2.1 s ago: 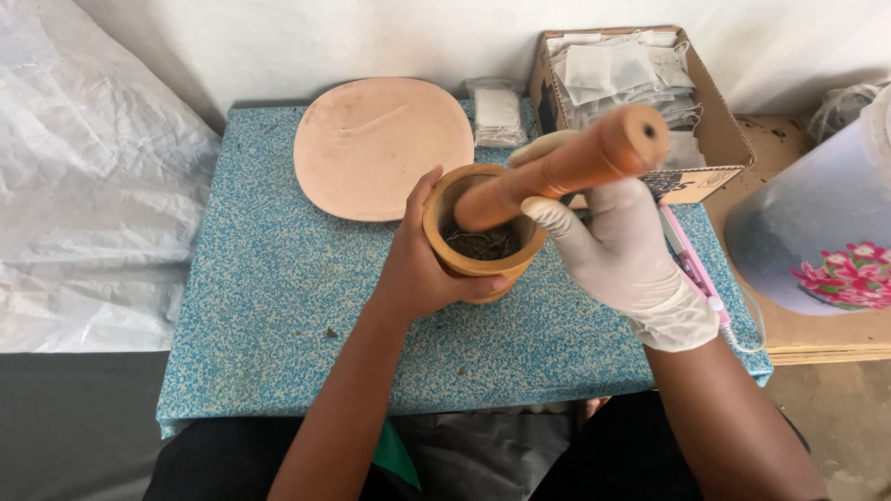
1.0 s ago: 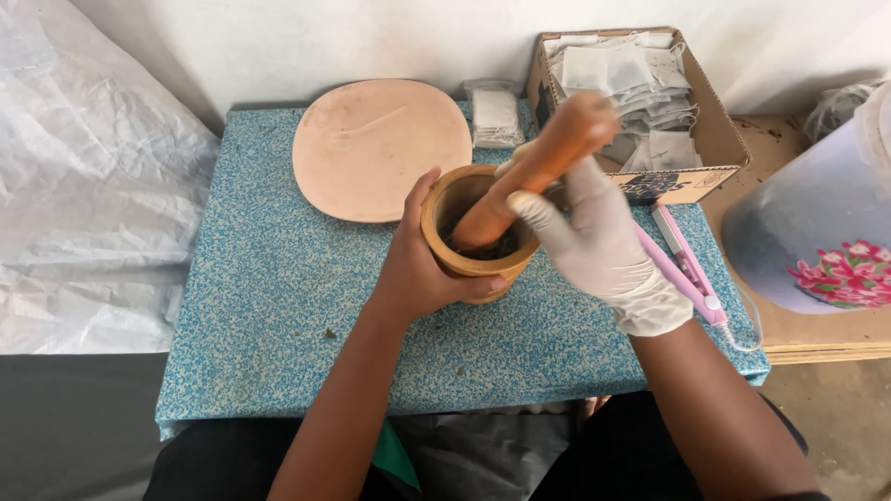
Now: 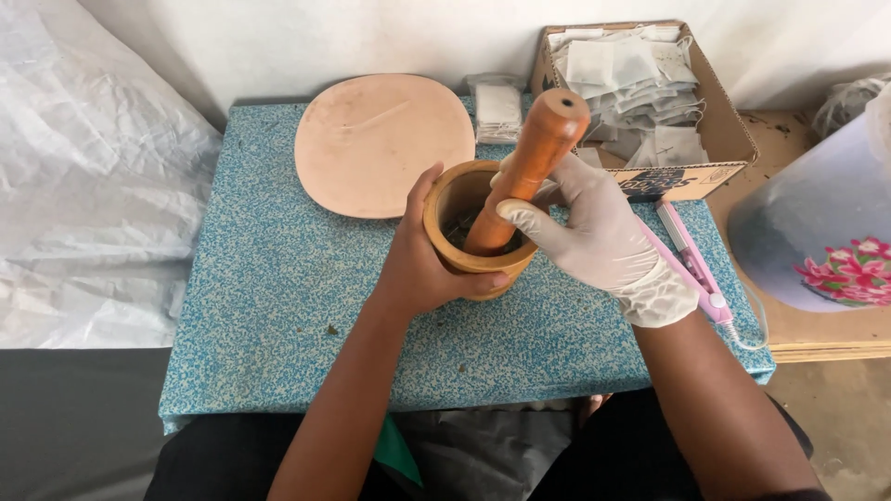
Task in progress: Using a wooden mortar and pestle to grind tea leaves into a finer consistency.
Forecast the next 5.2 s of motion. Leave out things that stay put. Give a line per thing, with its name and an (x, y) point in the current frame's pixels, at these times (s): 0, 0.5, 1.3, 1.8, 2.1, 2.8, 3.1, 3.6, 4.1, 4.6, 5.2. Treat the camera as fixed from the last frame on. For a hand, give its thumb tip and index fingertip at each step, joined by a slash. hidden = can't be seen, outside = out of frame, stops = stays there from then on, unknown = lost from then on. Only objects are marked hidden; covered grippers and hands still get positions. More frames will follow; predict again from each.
wooden pestle: (525, 173) (533, 174) (535, 166) (520, 171) (548, 150) (527, 173) (536, 171) (530, 180) (527, 183) (525, 183) (514, 197)
right hand: (502, 203)/(504, 176) (515, 208)/(521, 180) (515, 196)/(529, 160) (510, 199)/(518, 158) (526, 179)/(540, 131) (516, 201)/(523, 157) (520, 193)/(523, 168) (518, 198)/(516, 164) (517, 207)/(511, 166) (523, 210)/(528, 169) (503, 223)/(497, 184)

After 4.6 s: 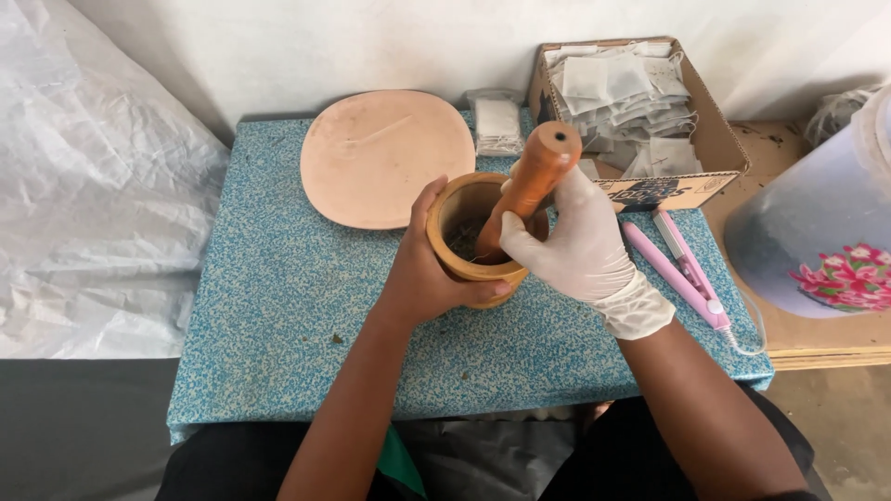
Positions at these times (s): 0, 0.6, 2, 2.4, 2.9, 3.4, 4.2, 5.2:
wooden pestle: (525, 193) (515, 207) (547, 178) (519, 195) (525, 198) (532, 195) (522, 210) (524, 205)
right hand: (524, 220)/(527, 180) (504, 231)/(498, 194) (536, 185)/(564, 134) (503, 214)/(506, 178) (517, 217)/(509, 187) (525, 212)/(513, 202) (513, 228)/(501, 204) (511, 225)/(495, 207)

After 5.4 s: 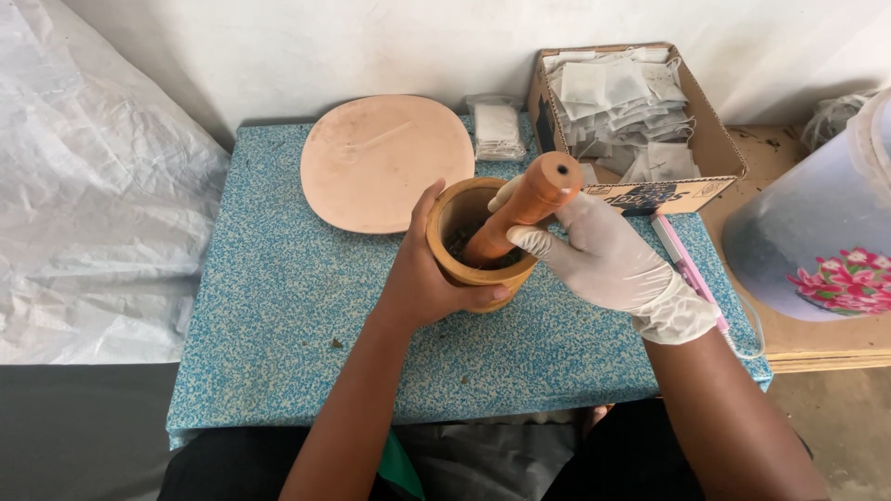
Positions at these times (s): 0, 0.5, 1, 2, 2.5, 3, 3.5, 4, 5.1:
wooden pestle: (519, 213) (527, 204) (531, 202) (550, 191) (566, 187) (555, 192) (532, 206) (526, 201) (588, 167)
right hand: (507, 231)/(494, 211) (508, 227)/(498, 200) (519, 218)/(506, 202) (543, 205)/(538, 176) (556, 203)/(548, 170) (544, 205)/(534, 183) (518, 219)/(509, 203) (510, 213)/(504, 198) (568, 162)/(557, 157)

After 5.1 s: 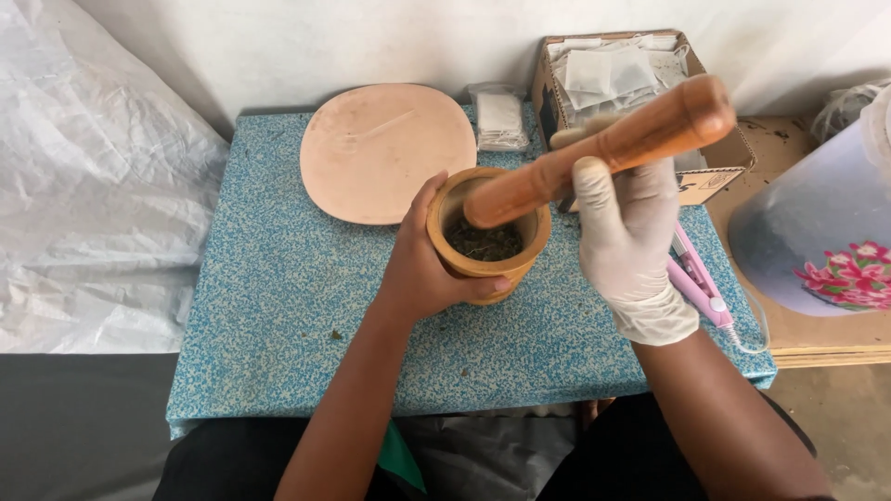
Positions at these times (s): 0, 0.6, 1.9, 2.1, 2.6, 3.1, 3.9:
wooden pestle: (592, 156) (587, 164) (542, 182) (530, 183) (529, 185) (555, 179) (527, 187)
right hand: (572, 151)/(560, 146) (561, 172)/(563, 151) (514, 192)/(512, 168) (521, 205)/(519, 179) (519, 207)/(518, 179) (536, 187)/(529, 184) (515, 214)/(516, 190)

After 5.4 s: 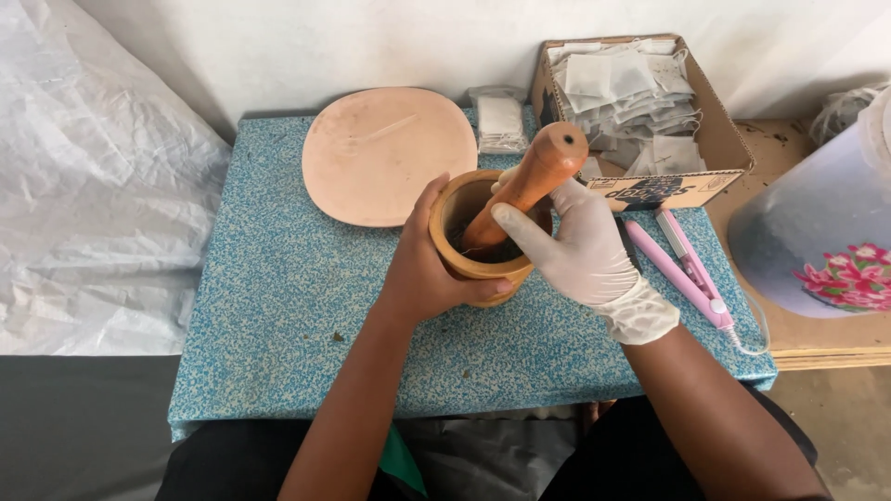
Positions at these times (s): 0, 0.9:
wooden pestle: (521, 191) (553, 186)
right hand: (493, 208)/(495, 195) (511, 204)/(511, 191)

